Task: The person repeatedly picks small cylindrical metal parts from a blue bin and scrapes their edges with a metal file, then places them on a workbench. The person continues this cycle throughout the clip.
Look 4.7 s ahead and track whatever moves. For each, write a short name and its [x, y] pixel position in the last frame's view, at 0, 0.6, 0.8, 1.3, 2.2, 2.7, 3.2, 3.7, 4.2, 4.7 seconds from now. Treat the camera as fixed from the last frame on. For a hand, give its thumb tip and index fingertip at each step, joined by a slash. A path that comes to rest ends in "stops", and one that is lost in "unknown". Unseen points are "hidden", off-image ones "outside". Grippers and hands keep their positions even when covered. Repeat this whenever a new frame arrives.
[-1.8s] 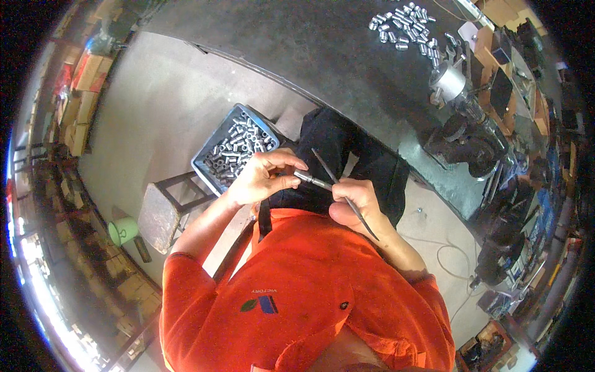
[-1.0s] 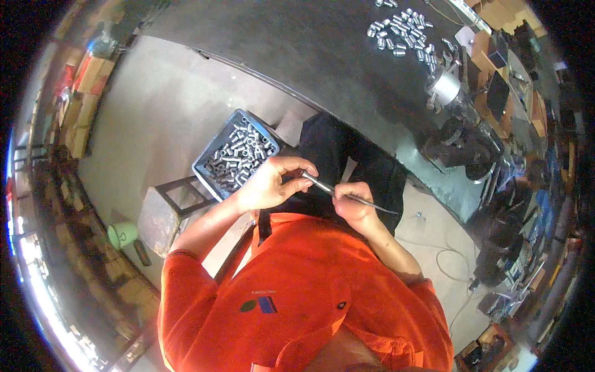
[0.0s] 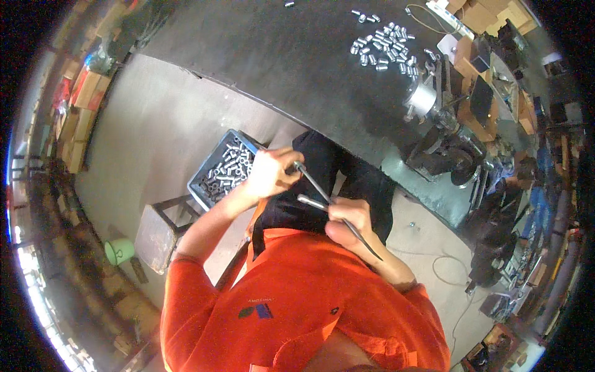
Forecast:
long thin metal file: [338, 210] [349, 215] [344, 215] [340, 214] [339, 215] [330, 216] [342, 221] [331, 218] [339, 224] [347, 223]
steel plug gauge tool: [313, 203] [328, 206] [325, 207] [320, 206] [314, 204] [310, 205] [316, 213] [300, 212] [315, 219] [324, 216]
small cylindrical metal part: hidden hidden hidden hidden [289, 195] [296, 199] [277, 181] [280, 188] [275, 156] [352, 63]
left hand: [300, 172]/[301, 160] [286, 99]/[282, 84] [221, 157]/[218, 149] [216, 179]/[212, 176] [279, 187]/[294, 196] [294, 199]/[299, 194] [284, 186]/[285, 176] [283, 193]/[288, 180] [285, 158]/[281, 149] [319, 77]/[315, 63]
right hand: [324, 226]/[342, 224] [341, 228]/[352, 229] [334, 231]/[348, 229] [329, 230]/[344, 228] [327, 229]/[341, 224] [320, 228]/[331, 224] [330, 238]/[346, 233] [318, 234]/[333, 230] [328, 240]/[345, 237] [340, 236]/[351, 237]

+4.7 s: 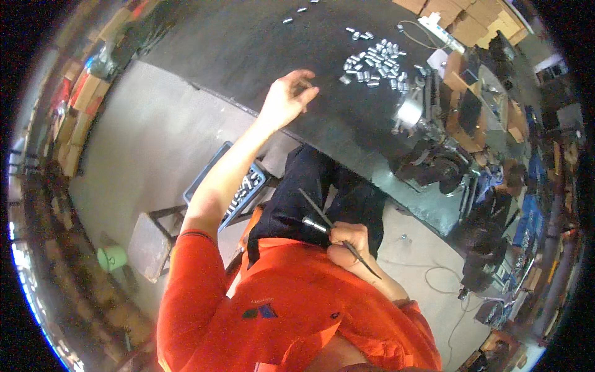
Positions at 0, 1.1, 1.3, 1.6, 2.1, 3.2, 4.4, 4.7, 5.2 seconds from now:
long thin metal file: [338, 233] [332, 232] [331, 230] [330, 229] [328, 221] [333, 230] [339, 231] [339, 229] [335, 227]
steel plug gauge tool: [316, 226] [310, 224] [310, 223] [308, 220] [305, 212] [309, 224] [316, 223] stops
small cylindrical metal part: hidden hidden [210, 185] [234, 183] [280, 200] [275, 190] [368, 89] stops
left hand: [314, 93]/[311, 79] [216, 183]/[211, 185] [218, 185]/[214, 184] [244, 188]/[245, 182] [283, 209]/[281, 195] [276, 195]/[278, 185] [340, 92]/[341, 81] [246, 133]/[246, 124] [221, 183]/[219, 177]
right hand: [331, 245]/[342, 246] [328, 244]/[336, 243] [328, 243]/[336, 242] [322, 242]/[334, 239] [317, 235]/[329, 230] [323, 246]/[340, 242] [330, 243]/[342, 244] stops

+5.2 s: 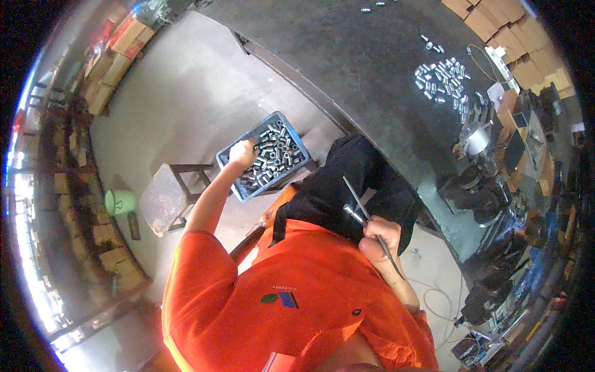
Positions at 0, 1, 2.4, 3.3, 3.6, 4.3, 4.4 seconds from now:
long thin metal file: [373, 226] [370, 226] [361, 218] [365, 230] [364, 224] [366, 232] [368, 231]
steel plug gauge tool: [354, 214] [352, 213] [344, 205] [342, 221] [338, 209] [346, 219] [348, 218]
small cylindrical metal part: hidden hidden [332, 196] [319, 176] [321, 182] [379, 116] [398, 99]
left hand: [256, 152]/[255, 146] [254, 155]/[255, 150] [331, 194]/[335, 192] [318, 181]/[325, 171] [321, 187]/[329, 175] [383, 123]/[382, 111] [399, 105]/[401, 91]
right hand: [364, 239]/[374, 240] [360, 236]/[371, 238] [347, 230]/[359, 227] [353, 250]/[370, 247] [351, 235]/[363, 236] [354, 243]/[369, 246] [355, 242]/[368, 245]

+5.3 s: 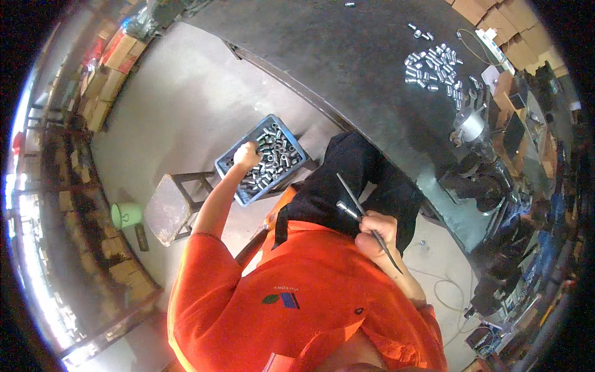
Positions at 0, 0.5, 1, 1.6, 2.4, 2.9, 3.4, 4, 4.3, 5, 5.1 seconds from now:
long thin metal file: [369, 222] [367, 222] [365, 219] [368, 214] [369, 230] [358, 221] [383, 226] [373, 222] stops
steel plug gauge tool: [349, 211] [346, 210] [343, 206] [345, 198] [345, 220] [331, 203] [364, 210] [353, 207] stops
small cylindrical metal part: hidden [256, 152] [303, 171] [325, 185] [313, 170] [331, 184] [389, 88] hidden hidden hidden hidden
left hand: [256, 155]/[254, 150] [260, 156]/[258, 152] [297, 172]/[302, 165] [320, 177]/[328, 185] [316, 175]/[319, 164] [328, 192]/[335, 179] [393, 94]/[392, 84] [396, 120]/[403, 133] outside outside [306, 358]/[306, 345]
right hand: [357, 235]/[370, 235] [356, 234]/[369, 233] [353, 231]/[366, 230] [352, 228]/[367, 224] [357, 245]/[374, 241] [341, 231]/[356, 227] [372, 235]/[383, 240] [363, 231]/[375, 234] stops

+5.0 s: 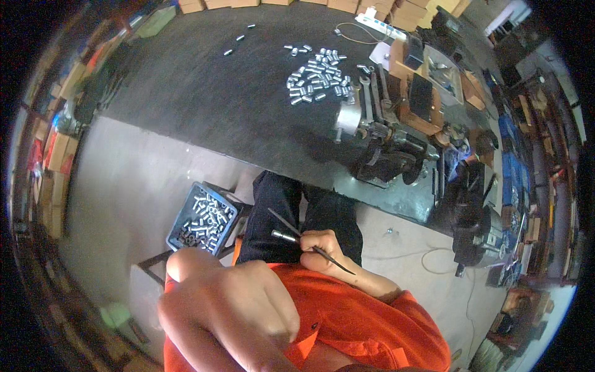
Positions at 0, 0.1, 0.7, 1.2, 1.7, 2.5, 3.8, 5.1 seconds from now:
long thin metal file: [311, 242] [309, 243] [308, 239] [311, 240] [305, 243] [292, 241] [304, 250] [310, 244]
steel plug gauge tool: [286, 237] [285, 237] [289, 235] [289, 235] [281, 238] [272, 238] [280, 251] [289, 240]
small cylindrical metal part: hidden hidden hidden [200, 239] [226, 225] [258, 235] [251, 193] hidden
left hand: outside [206, 362]/[224, 359] [207, 243]/[201, 240] [206, 242]/[201, 243] [217, 222]/[221, 217] [255, 234]/[259, 231] [258, 194]/[253, 186] [198, 224]/[194, 222]
right hand: [302, 255]/[312, 254] [304, 254]/[315, 253] [303, 253]/[317, 249] [307, 253]/[318, 249] [298, 257]/[311, 251] [285, 257]/[294, 250] [297, 267]/[310, 262] [305, 257]/[315, 254]

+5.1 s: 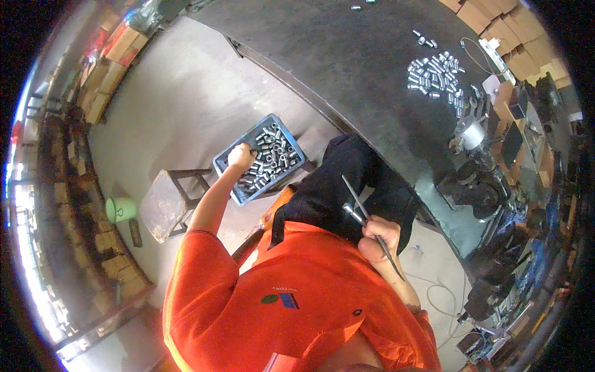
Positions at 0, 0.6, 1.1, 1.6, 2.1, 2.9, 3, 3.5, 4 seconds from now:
long thin metal file: [373, 227] [372, 227] [372, 227] [365, 217] [358, 217] [371, 206] [372, 206] [380, 206] [378, 228]
steel plug gauge tool: [354, 214] [353, 213] [351, 212] [343, 200] [340, 202] [354, 191] [355, 191] [366, 191] [356, 220]
small cylindrical metal part: hidden [250, 149] [309, 174] [318, 184] [328, 193] [341, 181] [343, 180] [342, 170] [331, 161]
left hand: [254, 154]/[250, 151] [259, 150]/[258, 152] [306, 165]/[305, 165] [312, 171]/[321, 185] [331, 190]/[331, 191] [320, 174]/[322, 158] [317, 176]/[317, 159] [349, 181]/[348, 170] [334, 163]/[335, 153]
right hand: [362, 237]/[373, 239] [359, 238]/[373, 239] [355, 238]/[373, 238] [350, 229]/[363, 227] [343, 228]/[356, 225] [355, 214]/[367, 215] [356, 215]/[368, 215] [369, 216]/[377, 220] [365, 248]/[384, 245]

